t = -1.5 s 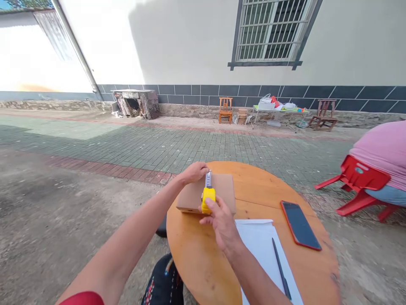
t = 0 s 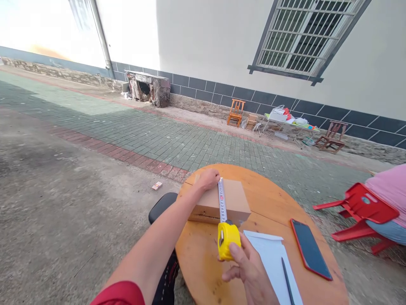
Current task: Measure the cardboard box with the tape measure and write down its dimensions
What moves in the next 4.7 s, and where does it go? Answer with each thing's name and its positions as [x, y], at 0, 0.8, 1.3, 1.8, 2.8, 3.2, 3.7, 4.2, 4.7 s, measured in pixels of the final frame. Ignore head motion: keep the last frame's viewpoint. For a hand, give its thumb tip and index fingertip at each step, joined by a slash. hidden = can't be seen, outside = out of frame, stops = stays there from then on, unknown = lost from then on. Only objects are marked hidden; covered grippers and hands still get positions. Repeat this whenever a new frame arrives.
yellow tape measure: [228, 241] [242, 250] [223, 191] [221, 194] stops
black pen: [287, 281] [287, 281] [287, 281] [287, 281] outside [350, 292] [306, 263] [302, 263] [300, 262]
white paper notepad: [274, 268] [274, 268] [274, 268] [274, 268] [281, 294] [274, 290] stops
left hand: [222, 178]/[219, 175] [202, 237]/[205, 232] [147, 285]/[148, 270] [193, 211]/[191, 199] outside outside/[289, 290] outside/[286, 286] stops
right hand: [231, 240]/[225, 229] [242, 272]/[244, 231] [227, 203]/[221, 182] [250, 210]/[239, 213] [345, 295]/[332, 284] [320, 277]/[314, 274] [285, 252]/[282, 256] stops

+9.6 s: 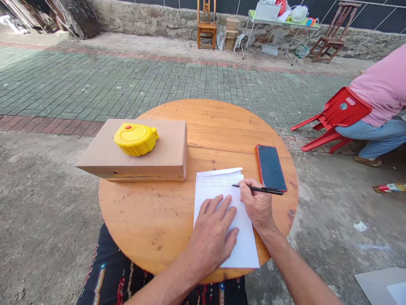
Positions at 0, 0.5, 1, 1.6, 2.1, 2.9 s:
black pen: [258, 189] [257, 188] [261, 189] [258, 188] [258, 188] [244, 209]
right hand: [242, 182]/[239, 187] [242, 182]/[239, 188] [245, 182]/[242, 188] [242, 182]/[239, 188] [243, 182]/[240, 188] [246, 204]/[234, 195]

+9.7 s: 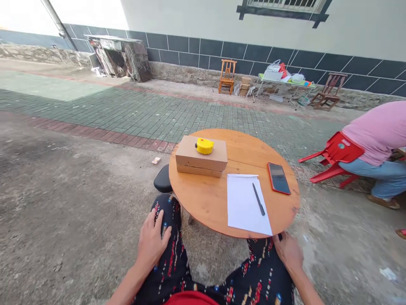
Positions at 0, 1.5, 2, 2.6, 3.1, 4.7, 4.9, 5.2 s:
yellow tape measure: [204, 146] [204, 146] [212, 149] [229, 203] [229, 203] [216, 225] [228, 201] [237, 150]
left hand: [166, 223]/[161, 210] [169, 220]/[168, 205] [168, 220]/[167, 205] [166, 160]/[164, 155] [179, 164]/[180, 154] [200, 221]/[194, 227] [176, 185]/[172, 194] [165, 141]/[162, 146]

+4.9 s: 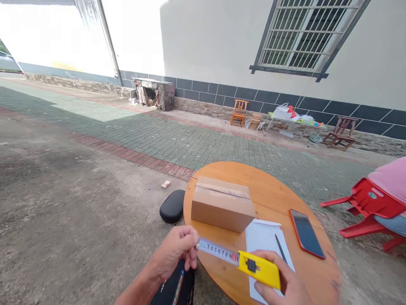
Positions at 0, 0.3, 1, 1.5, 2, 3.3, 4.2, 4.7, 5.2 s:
yellow tape measure: [259, 269] [264, 201] [266, 191] [267, 194] [275, 202] hidden [265, 295] [232, 260] [233, 260]
left hand: [202, 237]/[195, 246] [193, 182]/[189, 186] [198, 180]/[194, 183] [200, 181]/[195, 185] [196, 174]/[193, 179] [213, 226]/[218, 232] [219, 192]/[216, 197] [226, 181]/[221, 184] [226, 180]/[222, 184]

